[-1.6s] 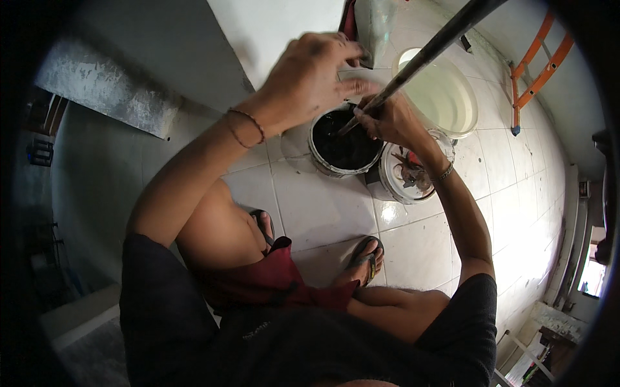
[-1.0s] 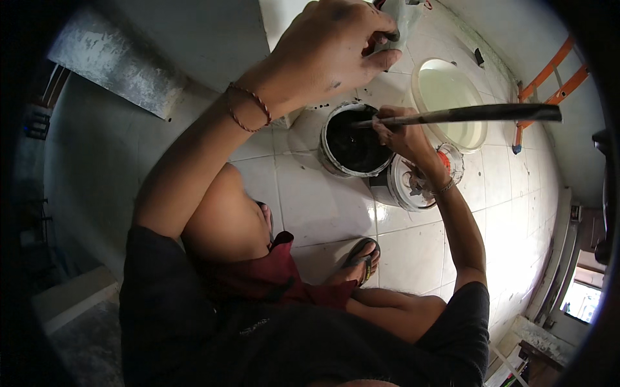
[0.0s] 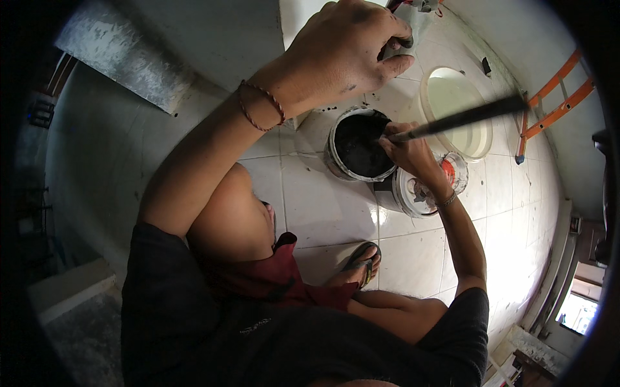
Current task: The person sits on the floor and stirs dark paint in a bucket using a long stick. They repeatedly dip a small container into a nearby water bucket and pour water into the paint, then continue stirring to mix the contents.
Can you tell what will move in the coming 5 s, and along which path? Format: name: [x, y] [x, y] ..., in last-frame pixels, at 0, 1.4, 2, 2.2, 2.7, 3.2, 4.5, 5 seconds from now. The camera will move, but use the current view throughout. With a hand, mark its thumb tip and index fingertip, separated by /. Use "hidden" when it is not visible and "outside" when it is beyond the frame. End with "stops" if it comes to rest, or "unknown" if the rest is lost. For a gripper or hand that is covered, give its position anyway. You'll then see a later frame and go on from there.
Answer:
long dark stirring stick: [436, 127] [434, 149] [428, 104] [436, 118] [439, 133] [440, 138] [436, 122] [437, 122]
left hand: [404, 59]/[398, 47] [408, 72]/[400, 51] [406, 70]/[399, 48] [405, 76]/[400, 53] [406, 79]/[401, 58] stops

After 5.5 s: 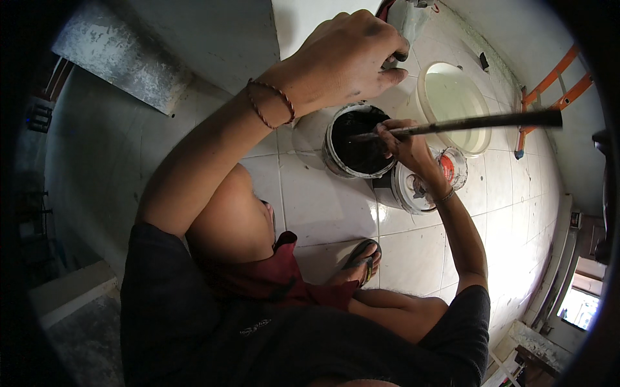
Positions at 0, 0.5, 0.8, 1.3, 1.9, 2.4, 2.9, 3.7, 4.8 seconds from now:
long dark stirring stick: [438, 127] [443, 134] [437, 122] [442, 139] [428, 102] [429, 104] [433, 114] [440, 134] [445, 135]
right hand: [379, 130]/[385, 139] [379, 132]/[387, 138] [378, 128]/[384, 141] [374, 125]/[382, 137] [376, 128]/[384, 139] [373, 133]/[382, 145] [374, 131]/[382, 143] [377, 137]/[384, 142] [379, 146]/[382, 147]

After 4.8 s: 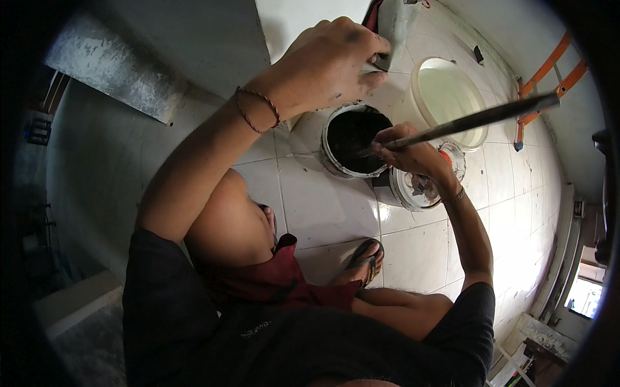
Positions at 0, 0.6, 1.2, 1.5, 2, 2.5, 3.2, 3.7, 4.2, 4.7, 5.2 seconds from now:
long dark stirring stick: [441, 131] [439, 125] [446, 121] [439, 114] [440, 113] [436, 124] [424, 100] [432, 112] [439, 127] [425, 105] [429, 106]
right hand: [374, 145]/[378, 145] [378, 148]/[382, 151] [386, 135]/[389, 134] [388, 144]/[391, 144] [386, 137]/[391, 142] [369, 130]/[374, 136] [367, 131]/[374, 137] [372, 121]/[378, 133] [372, 118]/[378, 127] [369, 125]/[376, 132] [371, 127]/[379, 137]

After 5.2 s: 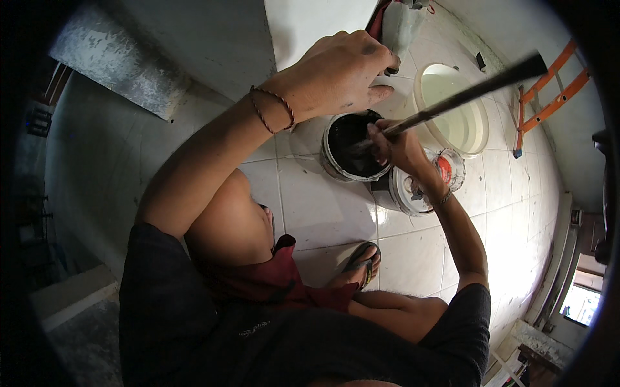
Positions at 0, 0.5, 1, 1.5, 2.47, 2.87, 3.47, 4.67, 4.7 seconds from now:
long dark stirring stick: [431, 112] [438, 122] [439, 123] [424, 104] [445, 127] [445, 130] [420, 93] [434, 108] [437, 109]
left hand: [388, 96]/[388, 66] [390, 99]/[392, 71] [390, 100]/[393, 71] [387, 100]/[392, 72] [415, 136]/[414, 113] [414, 140]/[411, 114] [412, 133]/[403, 115] [427, 146]/[421, 113] [427, 149]/[422, 115]
right hand: [373, 131]/[380, 141] [378, 121]/[382, 135] [378, 125]/[388, 136] [374, 125]/[380, 140] [377, 123]/[379, 116] [375, 123]/[376, 109] [370, 133]/[371, 122] stops

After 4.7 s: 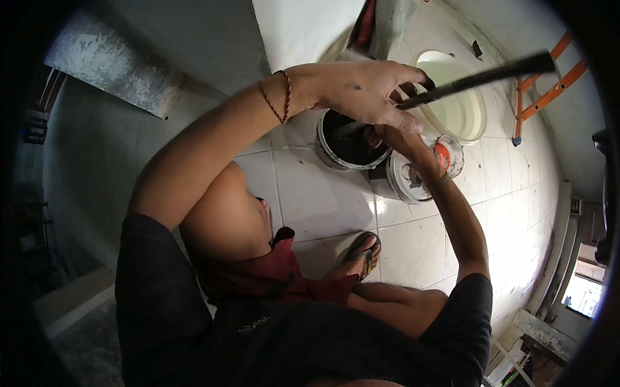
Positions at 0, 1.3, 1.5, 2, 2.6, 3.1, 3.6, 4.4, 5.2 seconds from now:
long dark stirring stick: [433, 95] [438, 96] [417, 82] [418, 80] [442, 115] [469, 92] [499, 93] [484, 89] [476, 113]
left hand: [423, 133]/[417, 100] [425, 128]/[418, 81] [423, 130]/[417, 80] [427, 128]/[415, 66] [416, 135]/[414, 65] [428, 127]/[431, 61] [462, 112]/[455, 71] [472, 84]/[451, 66] [458, 60]/[444, 59]
right hand: [369, 123]/[364, 111] [373, 124]/[366, 112] [375, 120]/[370, 114] [376, 127]/[377, 127] [380, 120]/[379, 121] [411, 92]/[406, 101] [454, 75]/[446, 79] [431, 76]/[427, 90] [411, 96]/[412, 115]

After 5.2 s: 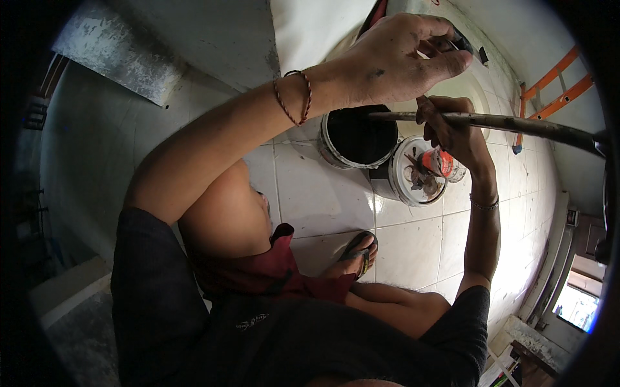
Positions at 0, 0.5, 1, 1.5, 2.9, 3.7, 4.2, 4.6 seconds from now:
long dark stirring stick: [484, 121] [485, 129] [486, 124] [483, 111] [492, 100] [487, 97] [448, 119] [434, 124]
left hand: [475, 68]/[459, 65] [472, 65]/[456, 65] [471, 67]/[457, 65] [471, 65]/[461, 63] [470, 50]/[462, 57] [468, 51]/[457, 59] [464, 56]/[457, 54] [469, 68]/[454, 56]
right hand: [421, 99]/[420, 118] [420, 106]/[427, 129] [421, 108]/[422, 124] [419, 102]/[419, 123] [529, 70]/[514, 84] [514, 64]/[504, 86] [377, 121]/[386, 125] [375, 121]/[381, 130]

